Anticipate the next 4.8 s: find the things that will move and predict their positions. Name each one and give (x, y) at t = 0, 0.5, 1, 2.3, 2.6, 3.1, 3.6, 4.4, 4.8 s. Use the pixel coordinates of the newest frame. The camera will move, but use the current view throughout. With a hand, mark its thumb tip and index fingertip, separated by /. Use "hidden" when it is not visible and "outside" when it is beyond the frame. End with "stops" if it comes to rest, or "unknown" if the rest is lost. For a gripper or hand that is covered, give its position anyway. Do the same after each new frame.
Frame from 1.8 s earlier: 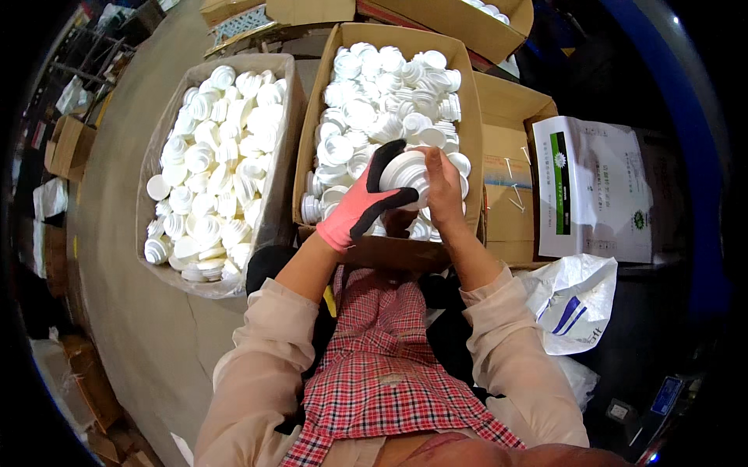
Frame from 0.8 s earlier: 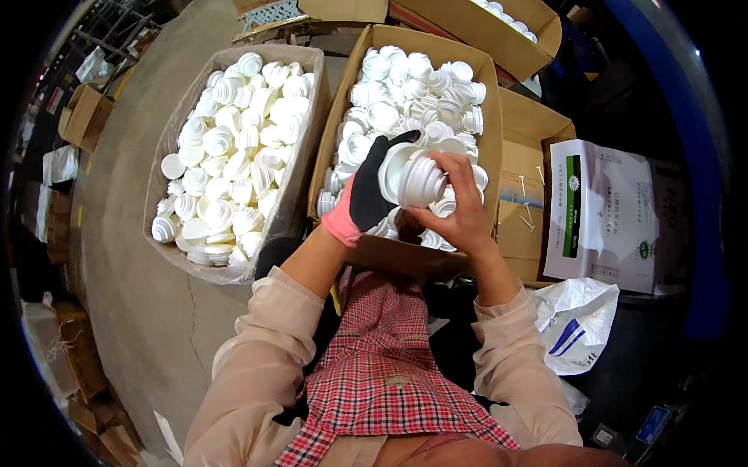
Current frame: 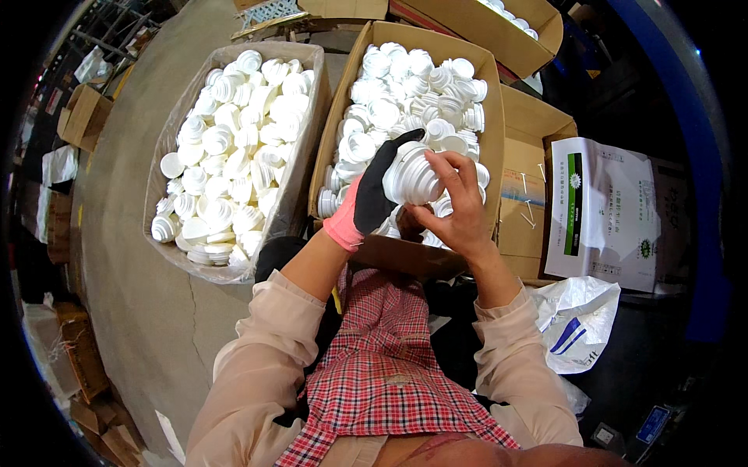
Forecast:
shallow white plastic lid: (401, 172) (400, 169) (428, 185) (344, 144) hidden hidden hidden hidden hidden
white ribbed plastic cap: (418, 179) (420, 175) (444, 188) hidden hidden hidden hidden hidden hidden
left hand: (421, 191)/(418, 139) (426, 188)/(422, 139) (423, 196)/(412, 163) (338, 155)/(339, 133) (336, 143)/(352, 139) (385, 156)/(389, 162) (402, 172)/(404, 176) (428, 187)/(426, 186) (420, 188)/(418, 188)
right hand: (416, 208)/(429, 157) (415, 208)/(428, 156) (480, 151)/(449, 169) (414, 194)/(421, 154) (413, 209)/(411, 190) (416, 312)/(414, 299) (424, 293)/(427, 286) outside outside

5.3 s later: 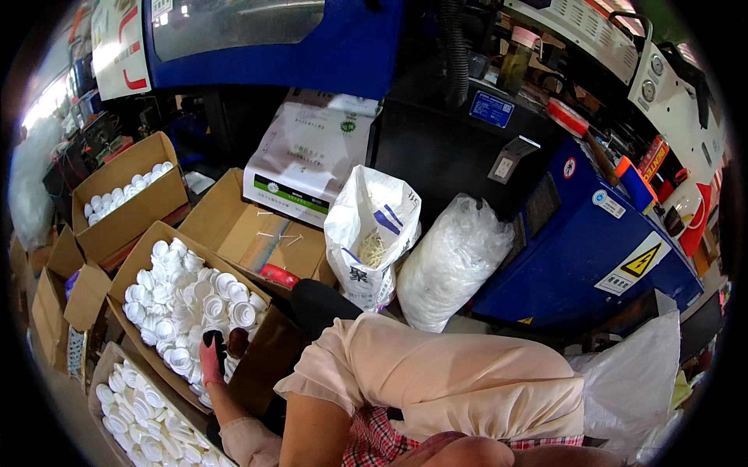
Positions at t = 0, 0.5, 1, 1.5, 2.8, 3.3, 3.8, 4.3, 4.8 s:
shallow white plastic lid: hidden hidden (305, 251) (305, 251) (305, 251) (305, 251) (305, 251) (239, 256) (194, 324)
shallow white plastic lid: hidden hidden hidden hidden hidden hidden hidden (222, 241) (173, 316)
thin white plastic sprue: hidden hidden hidden hidden hidden hidden hidden (233, 241) (169, 303)
left hand: (213, 334)/(217, 334) (215, 335)/(219, 335) (217, 335)/(220, 335) (218, 336)/(221, 335) (216, 337)/(218, 337) (231, 360)/(220, 350) (238, 365)/(223, 348) (238, 341)/(219, 324) (223, 342)/(189, 321)
right hand: outside outside outside outside outside (248, 253)/(245, 241) (320, 267)/(319, 267) (234, 241)/(226, 238) (173, 311)/(169, 309)

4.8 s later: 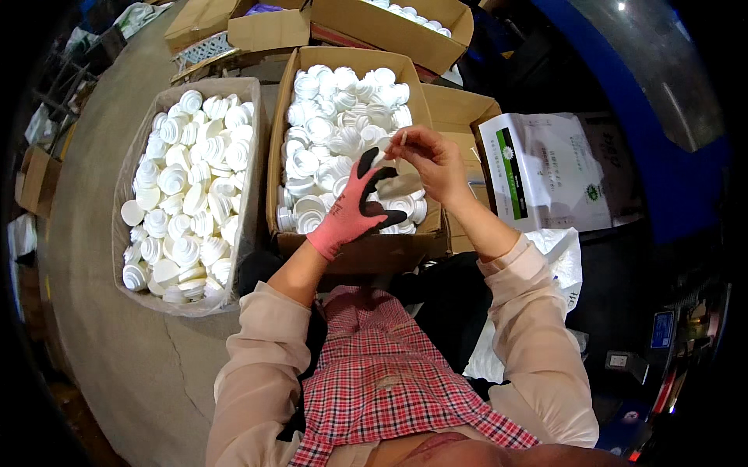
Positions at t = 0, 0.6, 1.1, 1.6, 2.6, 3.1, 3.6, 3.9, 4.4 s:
dark brown cloth: (368, 217) (368, 217) (368, 217) (368, 217) (375, 175) (371, 170) (380, 209) (377, 205) (368, 194)
shallow white plastic lid: (400, 186) (365, 208) (390, 205) (319, 159) (339, 163) (357, 196) hidden hidden hidden
shallow white plastic lid: (381, 149) hidden hidden (336, 173) (336, 173) (336, 173) (336, 173) (336, 173) (339, 188)
thin white plastic sprue: (402, 142) (513, 137) hidden hidden hidden hidden hidden hidden hidden
left hand: (390, 220)/(387, 170) (359, 207)/(356, 189) (380, 197)/(385, 185) (311, 149)/(324, 140) (357, 175)/(337, 143) (343, 166)/(365, 168) (313, 154)/(312, 151) (315, 166)/(300, 166) (330, 163)/(350, 173)
right hand: (396, 152)/(393, 145) (520, 147)/(509, 148) (436, 222)/(440, 195) (373, 208)/(384, 193) (370, 187)/(370, 171) (363, 179)/(359, 165) (372, 204)/(364, 196) (356, 203)/(352, 198) (376, 189)/(357, 178)

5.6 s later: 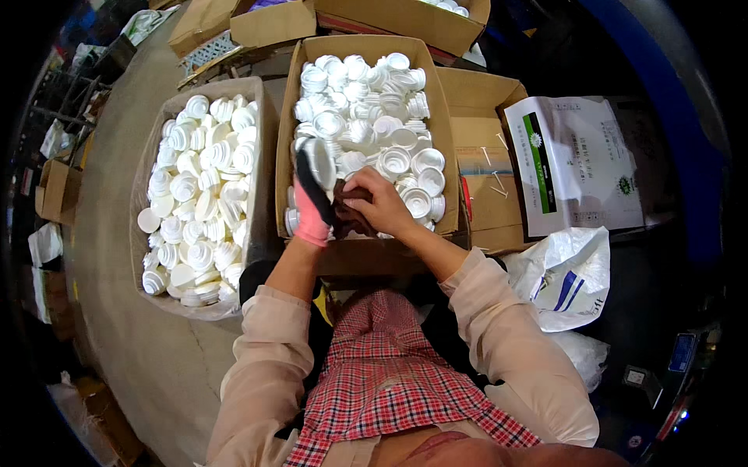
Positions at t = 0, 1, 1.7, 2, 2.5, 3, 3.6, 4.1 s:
dark brown cloth: (351, 214) (372, 217) stops
shallow white plastic lid: (318, 167) (335, 168) (343, 177) (343, 171) (341, 170) (343, 169) (377, 177) (344, 180)
white ribbed plastic cap: hidden (377, 169) (361, 173) (361, 170) (357, 170) (360, 170) (390, 175) (352, 176)
left hand: (322, 174)/(313, 150) (358, 190)/(327, 151) (368, 193)/(349, 146) (359, 184)/(346, 144) (345, 174)/(345, 139) (348, 174)/(345, 138) (375, 192)/(359, 169) (329, 164)/(352, 158)
right hand: (351, 204)/(350, 191) (384, 187)/(386, 144) (365, 203)/(367, 150) (357, 201)/(365, 150) (356, 200)/(363, 150) (357, 200)/(363, 150) (410, 136)/(391, 153) (360, 212)/(360, 149)

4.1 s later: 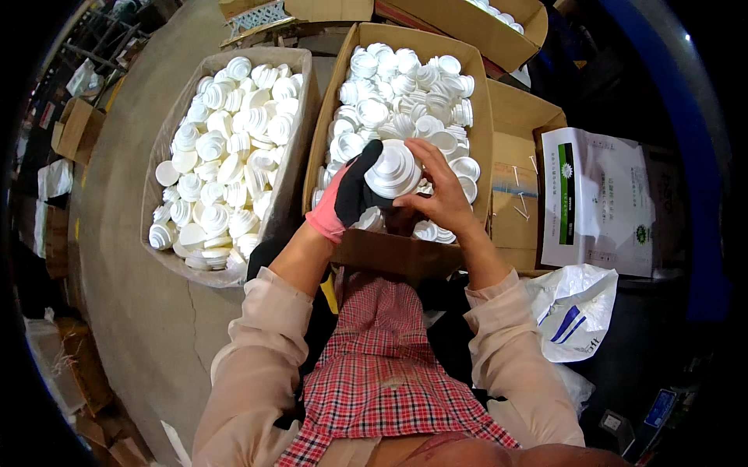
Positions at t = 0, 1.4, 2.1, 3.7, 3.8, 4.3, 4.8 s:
shallow white plastic lid: hidden (356, 155) (374, 151) (409, 170) (406, 167) (378, 173) hidden
white ribbed plastic cap: hidden (465, 189) (432, 149) (424, 172) (418, 170) (390, 168) hidden
left hand: (375, 152)/(397, 151) (344, 150)/(365, 140) (390, 172)/(377, 129) (405, 186)/(389, 160) (399, 168)/(397, 159) (366, 152)/(388, 150) (275, 142)/(295, 133)
right hand: (396, 206)/(409, 143) (469, 186)/(475, 183) (422, 181)/(430, 140) (453, 136)/(433, 157) (439, 139)/(422, 144) (392, 205)/(403, 139) (403, 213)/(402, 194)

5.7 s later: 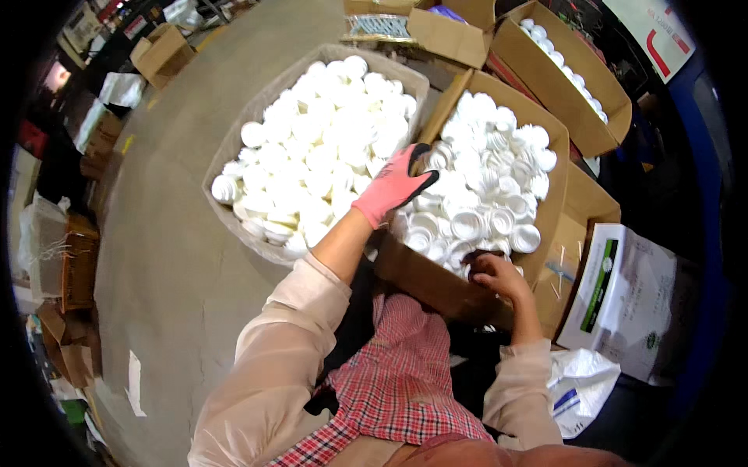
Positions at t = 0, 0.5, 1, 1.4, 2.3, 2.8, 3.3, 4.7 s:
dark brown cloth: (480, 263) (486, 264) (476, 265) (472, 267) (475, 263) (484, 250) (485, 243) (481, 242)
white ribbed cap with lid: hidden (372, 123) (357, 131) hidden hidden hidden hidden hidden
white ribbed cap with lid: hidden hidden hidden hidden hidden (317, 71) (317, 71) (325, 58)
left hand: (426, 173)/(418, 148) (374, 137)/(365, 107) (364, 174)/(364, 148) (274, 155)/(257, 138) (364, 144)/(369, 122) (407, 103)/(402, 82) (357, 94)/(347, 77) (330, 68)/(315, 52)

